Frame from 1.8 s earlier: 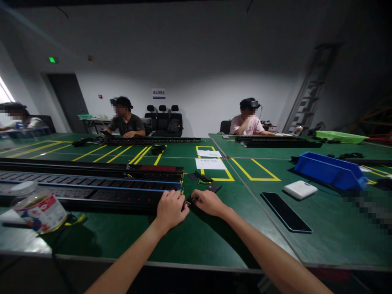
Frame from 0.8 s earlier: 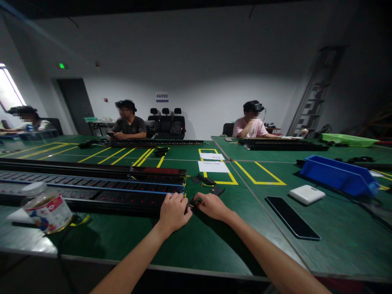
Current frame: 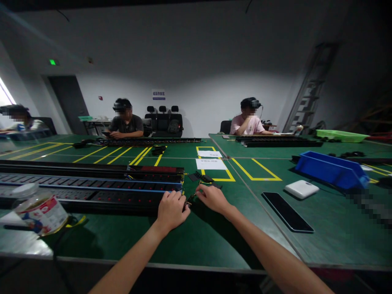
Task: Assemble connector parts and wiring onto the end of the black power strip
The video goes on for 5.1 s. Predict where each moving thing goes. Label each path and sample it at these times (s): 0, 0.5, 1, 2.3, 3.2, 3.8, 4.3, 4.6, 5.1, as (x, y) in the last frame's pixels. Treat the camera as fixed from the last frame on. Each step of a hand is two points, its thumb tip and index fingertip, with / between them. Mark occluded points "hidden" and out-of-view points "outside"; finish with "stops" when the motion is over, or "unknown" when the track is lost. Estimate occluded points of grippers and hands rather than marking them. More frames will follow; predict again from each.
right hand: (200, 192)/(198, 191) (218, 184)/(219, 187) (218, 186)/(219, 188) (202, 189)/(200, 181) (202, 184)/(202, 184) (203, 185)/(203, 186) (204, 184)/(204, 186) (204, 184)/(204, 186) (208, 187)/(208, 189)

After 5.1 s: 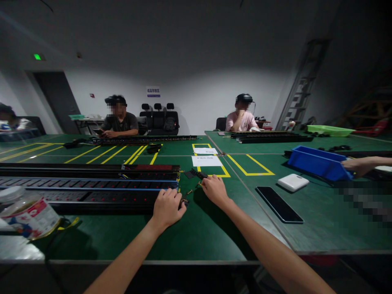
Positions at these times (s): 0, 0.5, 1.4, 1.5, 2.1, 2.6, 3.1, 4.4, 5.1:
black connector with yellow wire: (200, 179) (201, 179) (202, 182) (203, 182) (204, 184) (201, 185) stops
right hand: (203, 184)/(204, 186) (205, 185)/(205, 188) (206, 181)/(203, 177) (206, 181)/(205, 178) (216, 177)/(216, 174) (207, 181)/(202, 178) (207, 182)/(207, 181) (208, 184)/(208, 184) (207, 171)/(206, 175)

